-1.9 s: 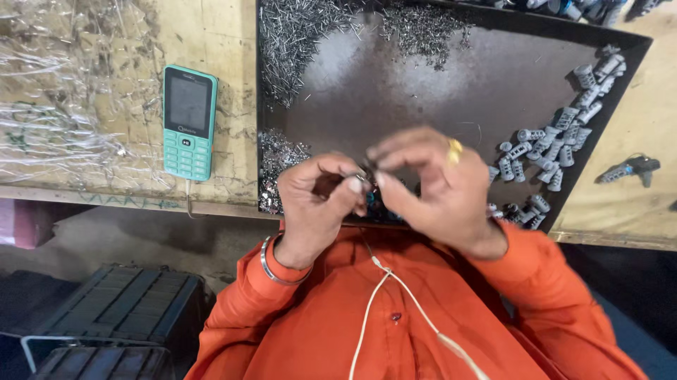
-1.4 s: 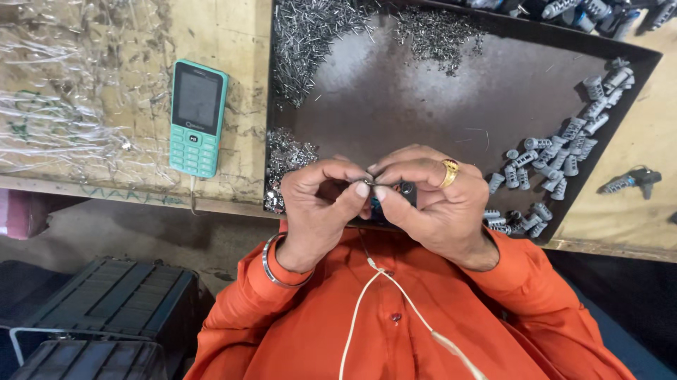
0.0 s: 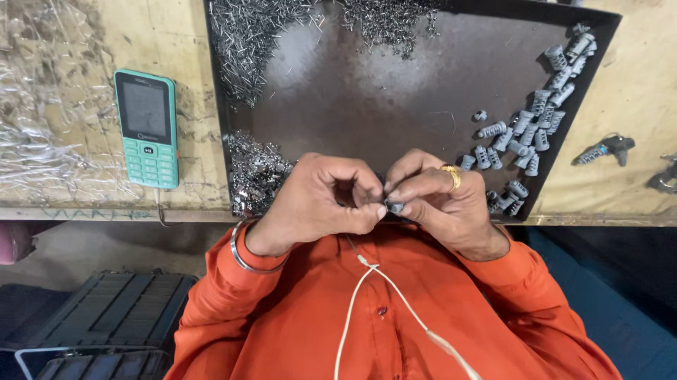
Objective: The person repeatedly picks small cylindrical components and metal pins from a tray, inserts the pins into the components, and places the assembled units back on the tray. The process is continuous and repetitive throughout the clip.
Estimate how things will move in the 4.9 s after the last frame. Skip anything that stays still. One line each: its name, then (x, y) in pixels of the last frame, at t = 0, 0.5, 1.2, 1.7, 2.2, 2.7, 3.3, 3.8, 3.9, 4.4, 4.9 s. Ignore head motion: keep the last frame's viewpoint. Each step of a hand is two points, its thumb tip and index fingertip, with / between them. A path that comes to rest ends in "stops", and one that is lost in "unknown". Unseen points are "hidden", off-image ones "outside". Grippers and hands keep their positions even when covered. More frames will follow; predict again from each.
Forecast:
black keys with attached lock cylinder: (606, 149) (606, 149) (606, 149) (606, 149) (606, 149) (606, 149) (418, 170) (382, 176) (386, 177) hidden hidden
grey slotted lock cylinder: (397, 207) (377, 183) (342, 178) (313, 169) (378, 185) (425, 215) (404, 200) (375, 200) (376, 202) hidden hidden
blue lock cap: hidden hidden hidden hidden (402, 191) (430, 222) hidden hidden hidden hidden hidden
left hand: (376, 212)/(371, 205) (375, 185)/(370, 174) (335, 190)/(340, 174) (313, 174)/(313, 155) (374, 188)/(380, 170) (418, 231)/(425, 210) (419, 201)/(417, 183) (385, 205)/(374, 188) (381, 200)/(359, 174) (352, 250)/(342, 246) (318, 184)/(306, 164)
right hand: (404, 209)/(402, 199) (383, 185)/(382, 176) (388, 188)/(379, 173) (388, 201)/(378, 198) (418, 196)/(421, 188) (515, 159)/(521, 151) (460, 168)/(499, 143) (400, 196)/(408, 181) (387, 183)/(394, 168) (333, 159)/(323, 137) (341, 178)/(332, 174)

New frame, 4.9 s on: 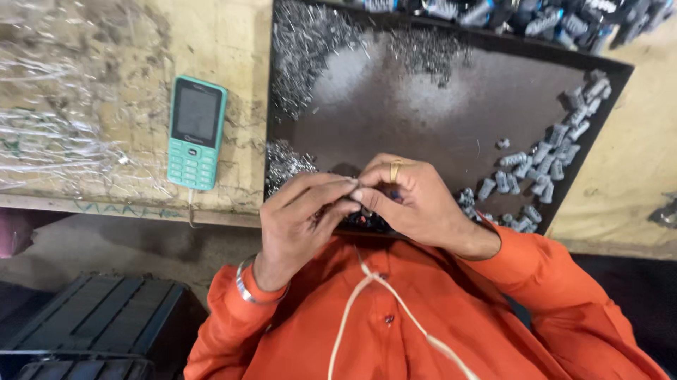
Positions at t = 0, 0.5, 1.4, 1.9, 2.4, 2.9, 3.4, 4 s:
small metal lock core: (353, 195) (361, 207) (395, 207) (356, 215) (366, 190) (369, 189) (349, 193) (374, 194)
left hand: (353, 199)/(347, 180) (360, 207)/(367, 195) (392, 210)/(398, 207) (355, 211)/(352, 213) (367, 192)/(365, 190) (369, 190)/(367, 190) (345, 195)/(340, 191) (369, 196)/(369, 193)
right hand: (369, 196)/(360, 191) (460, 80)/(463, 76) (411, 210)/(410, 206) (341, 84)/(336, 73) (345, 122)/(349, 119) (357, 132)/(359, 99) (338, 83)/(346, 79) (390, 198)/(393, 189)

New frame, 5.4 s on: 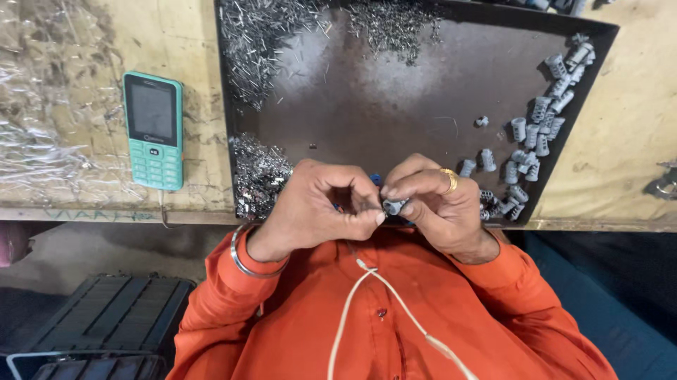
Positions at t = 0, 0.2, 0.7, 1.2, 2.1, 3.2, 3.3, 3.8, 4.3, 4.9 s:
black keys on a ring: hidden hidden hidden hidden hidden (436, 205) (471, 187) (597, 127) stops
grey slotted lock cylinder: (395, 206) (398, 214) (386, 197) (348, 179) (402, 223) (425, 212) (445, 186) (590, 108) stops
small metal lock core: hidden hidden hidden hidden hidden hidden hidden hidden (351, 195) (386, 184)
left hand: (377, 219)/(369, 214) (384, 222)/(375, 217) (370, 198)/(365, 189) (349, 191)/(350, 172) (397, 230)/(406, 211) (431, 222)/(425, 183) (418, 213)/(400, 160) (317, 209)/(312, 197) (343, 199)/(345, 192) (382, 186)/(389, 188)
right hand: (403, 207)/(397, 195) (408, 216)/(402, 208) (393, 209)/(393, 198) (400, 181)/(391, 165) (575, 168)/(598, 150) (439, 208)/(451, 204) (509, 175)/(518, 172) (353, 160)/(351, 154) (416, 91)/(425, 77) (425, 160)/(427, 154)

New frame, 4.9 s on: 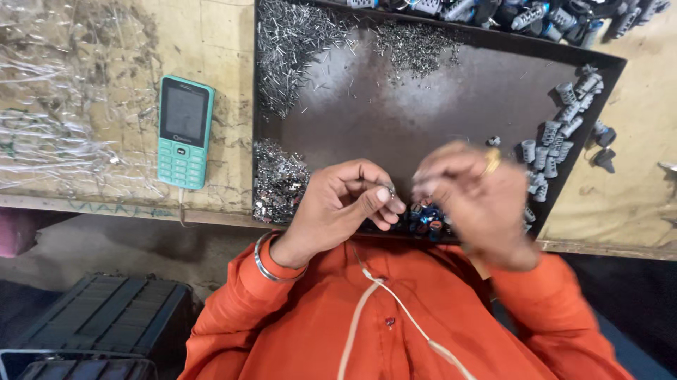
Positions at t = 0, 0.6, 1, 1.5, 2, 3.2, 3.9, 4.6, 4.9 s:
small metal lock core: (388, 191) (399, 203) (364, 208) (343, 186) (375, 202) (364, 195) (382, 210) (387, 227) (427, 220)
left hand: (385, 192)/(391, 195) (389, 205)/(396, 206) (355, 205)/(355, 207) (345, 187)/(343, 186) (373, 202)/(363, 207) (358, 194)/(356, 195) (379, 215)/(372, 215) (398, 225)/(389, 224) (424, 220)/(420, 216)
right hand: (429, 169)/(431, 163) (414, 204)/(411, 202) (319, 90)/(316, 70) (347, 167)/(341, 148) (394, 204)/(393, 197) (378, 200)/(383, 190) (390, 211)/(391, 207) (523, 144)/(541, 122) (450, 208)/(445, 199)

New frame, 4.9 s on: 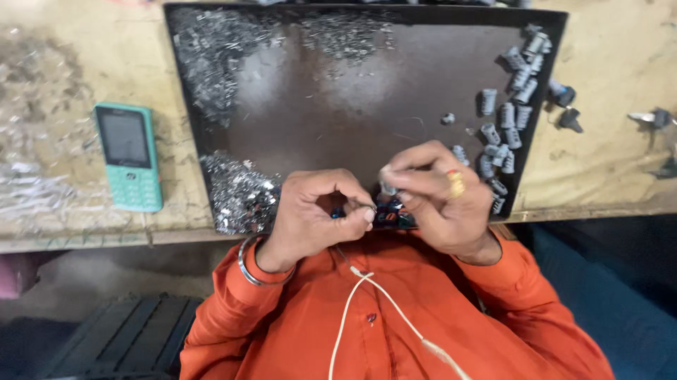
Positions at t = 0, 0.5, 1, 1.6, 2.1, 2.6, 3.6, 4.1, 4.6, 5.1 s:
black keys on a ring: (568, 108) (568, 108) (568, 108) (568, 108) (568, 108) (553, 113) hidden hidden hidden hidden
grey slotted lock cylinder: (555, 88) (555, 88) (555, 88) (555, 88) (555, 88) (587, 22) hidden hidden hidden hidden
grey slotted lock cylinder: (389, 185) (378, 214) (359, 182) (328, 191) (378, 220) (368, 196) hidden hidden hidden hidden
small metal lock core: hidden hidden hidden hidden hidden hidden hidden (310, 206) (343, 193) (331, 212)
blue lock cap: hidden hidden hidden (371, 186) (385, 222) (377, 198) hidden hidden hidden hidden
left hand: (369, 211)/(364, 207) (362, 220)/(354, 215) (365, 192)/(357, 182) (324, 204)/(325, 188) (380, 236)/(384, 212) (374, 203)/(372, 185) (256, 206)/(254, 202) (309, 212)/(303, 203) (335, 196)/(343, 196) (334, 209)/(341, 205)
right hand: (400, 194)/(390, 185) (390, 222)/(389, 210) (369, 188)/(364, 182) (369, 189)/(361, 179) (417, 213)/(430, 204) (516, 135)/(544, 113) (313, 185)/(301, 177) (362, 93)/(361, 80) (363, 185)/(364, 187) (338, 200)/(318, 194)

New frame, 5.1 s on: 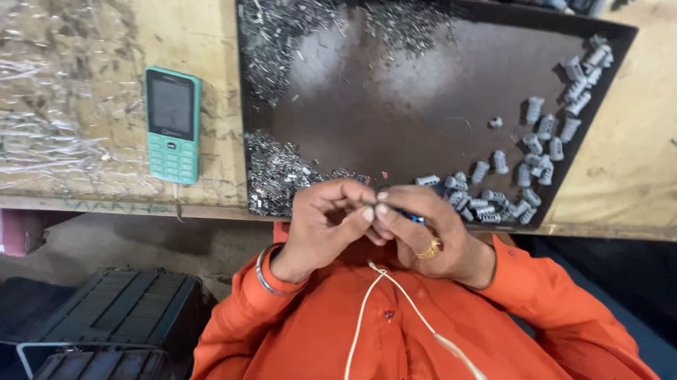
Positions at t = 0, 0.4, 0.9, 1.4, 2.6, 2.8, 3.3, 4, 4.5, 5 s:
grey slotted lock cylinder: hidden hidden hidden hidden (411, 213) (414, 214) (408, 214) (363, 172) (412, 213) (421, 196)
small metal lock core: (373, 207) (319, 191) (356, 180) (372, 197) (400, 216) (397, 211) (394, 209) hidden hidden hidden
blue lock cap: hidden hidden hidden hidden hidden hidden hidden hidden (424, 214) (432, 197)
left hand: (372, 204)/(379, 200) (323, 188)/(323, 187) (350, 179)/(351, 178) (368, 199)/(357, 198) (395, 223)/(389, 218) (396, 218)/(389, 211) (391, 212)/(385, 204) (357, 198)/(359, 184) (413, 222)/(423, 203) (424, 206)/(429, 184)
right hand: (385, 195)/(370, 188) (308, 66)/(308, 56) (372, 179)/(378, 171) (390, 201)/(394, 191) (421, 216)/(413, 206) (419, 218)/(410, 205) (407, 215)/(402, 203) (409, 194)/(402, 182) (439, 215)/(438, 208) (676, 136)/outside

